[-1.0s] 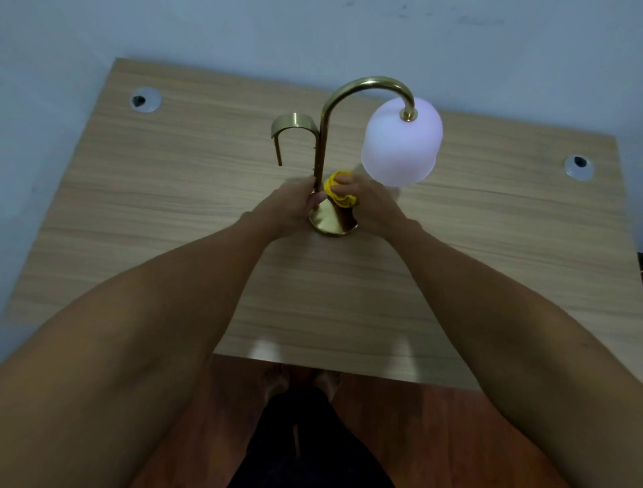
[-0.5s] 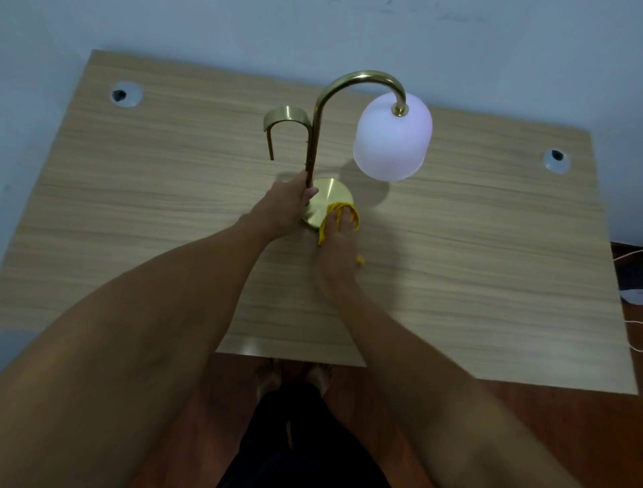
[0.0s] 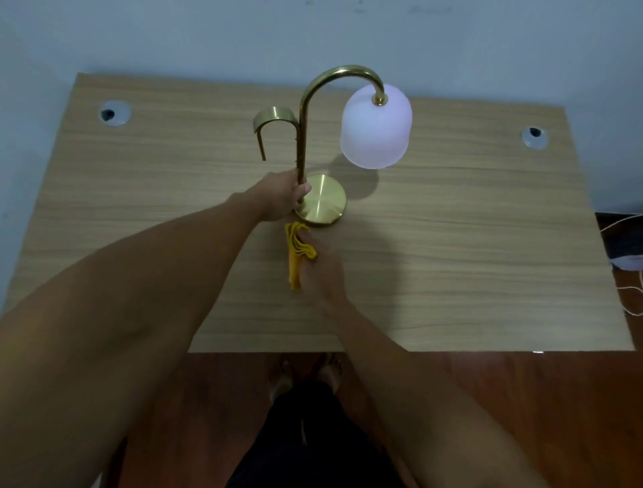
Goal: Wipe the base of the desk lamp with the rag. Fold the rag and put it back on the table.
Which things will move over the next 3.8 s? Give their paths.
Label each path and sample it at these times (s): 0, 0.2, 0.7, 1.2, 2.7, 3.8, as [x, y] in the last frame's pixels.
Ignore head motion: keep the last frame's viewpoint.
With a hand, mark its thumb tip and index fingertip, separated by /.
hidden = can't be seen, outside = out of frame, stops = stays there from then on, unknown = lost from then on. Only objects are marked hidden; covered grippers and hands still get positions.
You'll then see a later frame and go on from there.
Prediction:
yellow-orange rag: [297, 252] [352, 216] [305, 220] [351, 223] [349, 261] [449, 276]
left hand: [308, 183]/[303, 188] [309, 183]/[306, 189] [307, 185]/[302, 192] [307, 182]/[305, 184] [293, 205]/[292, 206] [424, 246]/[421, 251]
right hand: [306, 247]/[299, 229] [360, 216]/[357, 203] [291, 232]/[298, 225] [349, 218]/[343, 219] [366, 244]/[345, 232] [478, 254]/[477, 257]

